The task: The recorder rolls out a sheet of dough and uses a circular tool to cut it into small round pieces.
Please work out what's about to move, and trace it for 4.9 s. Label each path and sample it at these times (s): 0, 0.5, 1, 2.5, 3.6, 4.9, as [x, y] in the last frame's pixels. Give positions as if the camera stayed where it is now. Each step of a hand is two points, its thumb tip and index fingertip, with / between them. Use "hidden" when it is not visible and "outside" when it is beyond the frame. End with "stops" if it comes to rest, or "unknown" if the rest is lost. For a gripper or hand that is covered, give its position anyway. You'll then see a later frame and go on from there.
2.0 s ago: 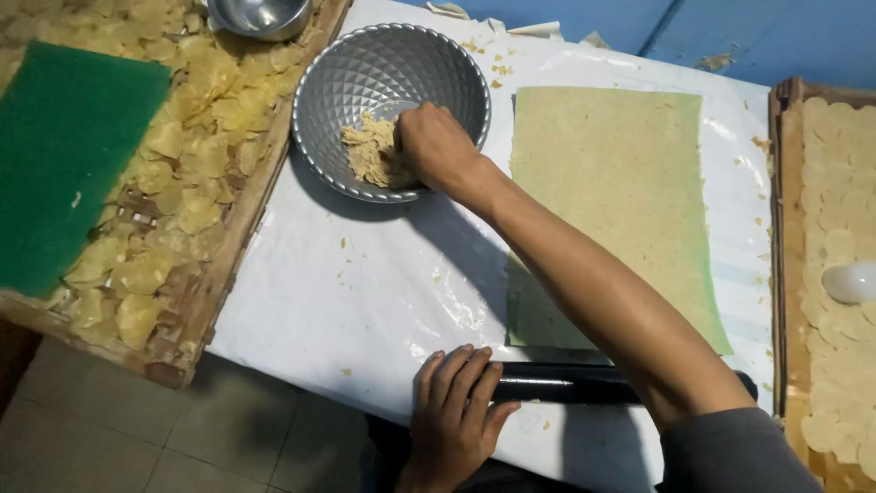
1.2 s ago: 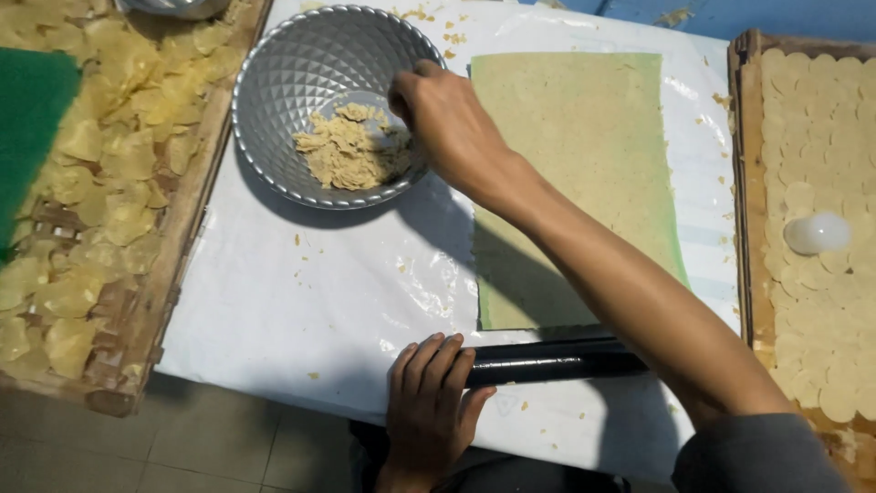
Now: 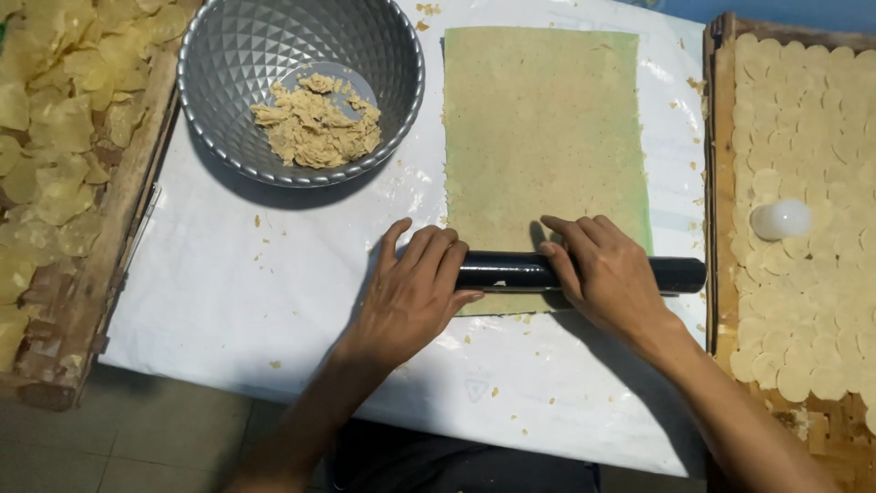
black rolling pin: [550, 273] [556, 322] [549, 357] [557, 358] [558, 340] [532, 336]
left hand: [481, 294]/[464, 244] [479, 390]/[461, 323] [451, 374]/[430, 332] [480, 385]/[468, 340] [478, 370]/[467, 319] [460, 380]/[433, 340]
right hand: [545, 243]/[545, 225] [537, 353]/[549, 295] [498, 375]/[497, 324] [354, 88]/[364, 91] [490, 273]/[484, 237] [528, 380]/[523, 343]

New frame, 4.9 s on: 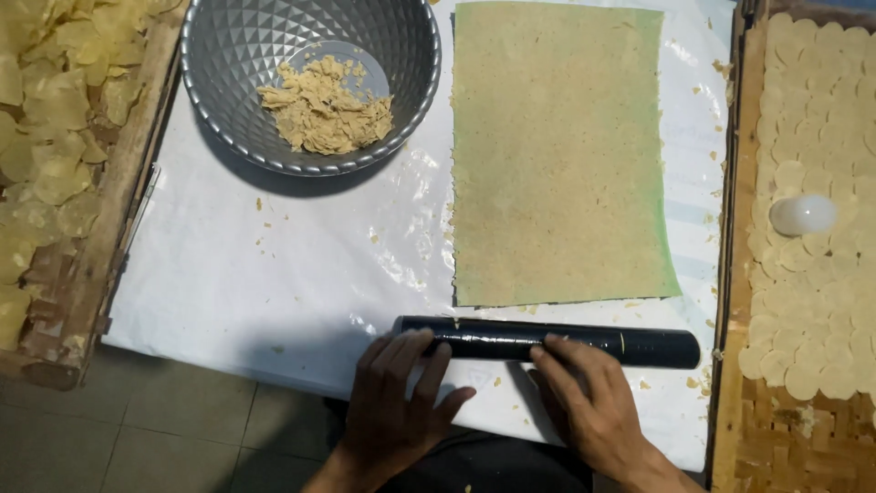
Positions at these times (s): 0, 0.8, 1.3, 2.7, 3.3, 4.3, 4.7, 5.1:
black rolling pin: [547, 342] [449, 144] [411, 103] [411, 119] stops
green mat covered with rolled dough: [560, 153] [560, 153] [560, 153] [587, 312] [585, 295] [588, 308] [588, 292] [588, 305]
small white round cutter: [803, 215] [803, 215] [823, 251] [543, 179] [506, 167] [561, 178] [543, 162] [549, 169]
left hand: [473, 387]/[446, 347] [427, 237]/[385, 227] [386, 200]/[387, 190] [469, 181]/[491, 164] [467, 178]/[488, 162] stops
right hand: [542, 387]/[537, 350] [620, 245]/[656, 198] [769, 260]/[793, 228] [527, 198]/[546, 161] [494, 187]/[516, 163] [545, 197]/[559, 161] [526, 179]/[544, 154] [529, 184]/[545, 158]

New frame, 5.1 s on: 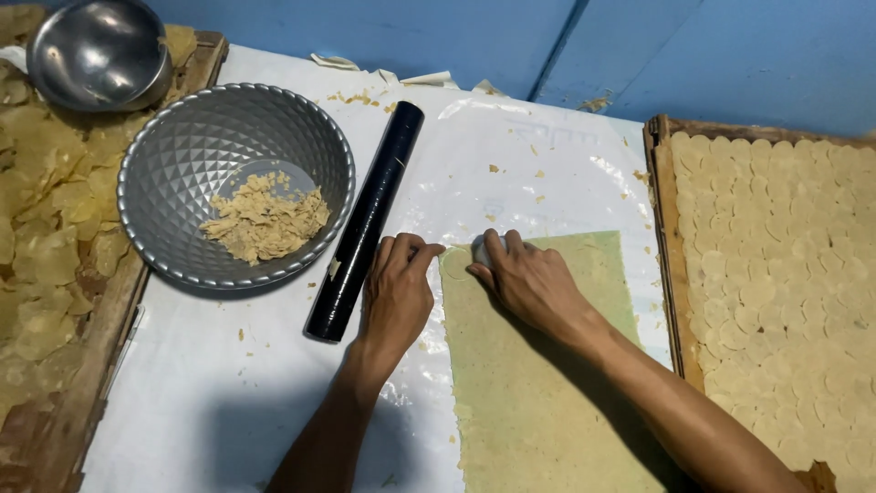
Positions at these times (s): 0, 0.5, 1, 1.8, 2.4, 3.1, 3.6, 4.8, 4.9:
small white round cutter: [490, 252] [526, 258] [514, 243] [554, 246] [555, 246] [585, 238] [656, 230] [472, 298] [464, 290]
right hand: [479, 264]/[491, 239] [517, 272]/[528, 241] [509, 256]/[520, 232] [543, 257]/[554, 230] [552, 253]/[560, 232] [569, 242]/[592, 233] [648, 231]/[663, 214] [461, 315]/[471, 281] [454, 306]/[466, 273]

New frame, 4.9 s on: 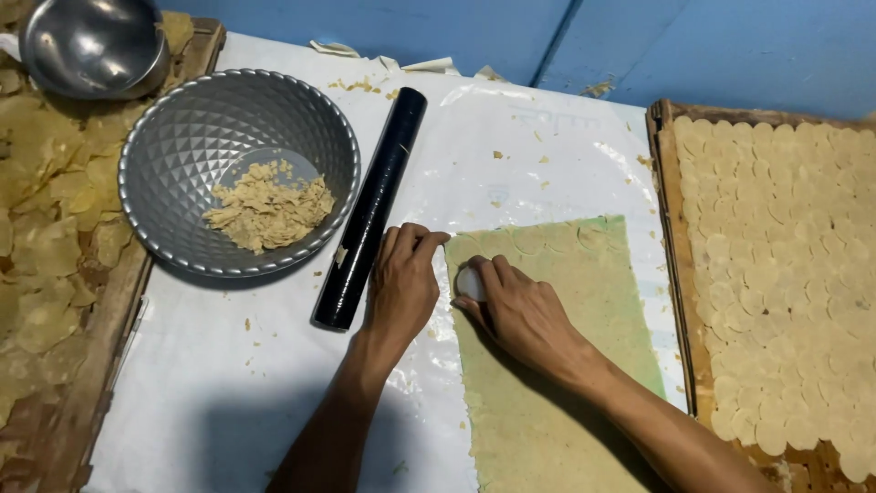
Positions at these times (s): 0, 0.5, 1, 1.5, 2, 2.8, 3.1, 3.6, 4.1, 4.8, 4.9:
small white round cutter: [472, 282] [469, 274] [508, 278] [499, 272] [501, 277] [532, 271] [533, 273] [567, 269] [564, 262] [602, 273] [601, 269]
right hand: [462, 298]/[474, 265] [456, 290]/[469, 263] [502, 290]/[512, 262] [479, 283]/[503, 260] [491, 289]/[502, 264] [520, 285]/[532, 260] [525, 281]/[532, 256] [554, 277]/[567, 252] [548, 269]/[560, 251] [590, 281]/[608, 256] [589, 278]/[607, 255]

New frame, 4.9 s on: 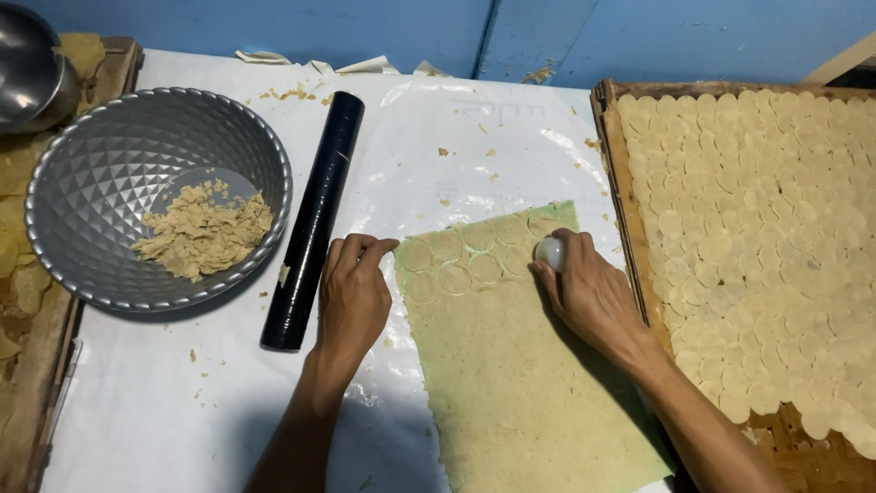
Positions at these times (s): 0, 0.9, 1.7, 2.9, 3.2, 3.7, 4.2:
green mat covered with rolled dough: [519, 349] [516, 350] [518, 352] [513, 330] [511, 327] [517, 342] [518, 339]
small white round cutter: [550, 253] [596, 244] [579, 240] [423, 284] [423, 283] [428, 292] [458, 284]
right hand: [539, 264]/[556, 239] [590, 250]/[603, 225] [573, 247]/[582, 234] [415, 299]/[427, 262] [416, 299]/[428, 267] [421, 304]/[428, 276] [446, 296]/[459, 263]

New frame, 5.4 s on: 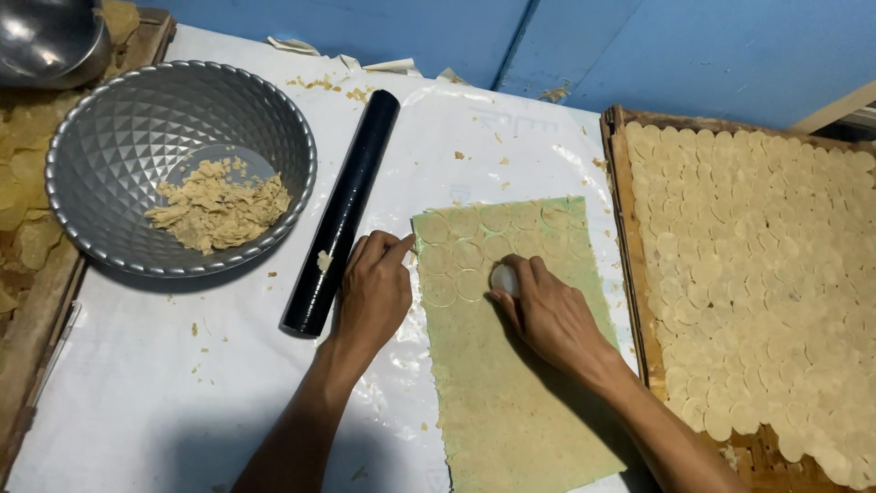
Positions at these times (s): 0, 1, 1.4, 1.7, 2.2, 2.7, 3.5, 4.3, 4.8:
small white round cutter: [505, 281] [474, 284] [471, 275] [475, 279] [533, 271] [531, 271] [565, 271] [608, 277] [592, 270]
right hand: [494, 293]/[504, 266] [463, 296]/[474, 267] [455, 290]/[469, 259] [464, 288]/[472, 260] [524, 283]/[533, 258] [520, 278]/[528, 263] [553, 277]/[561, 258] [602, 285]/[614, 259] [580, 275]/[594, 259]

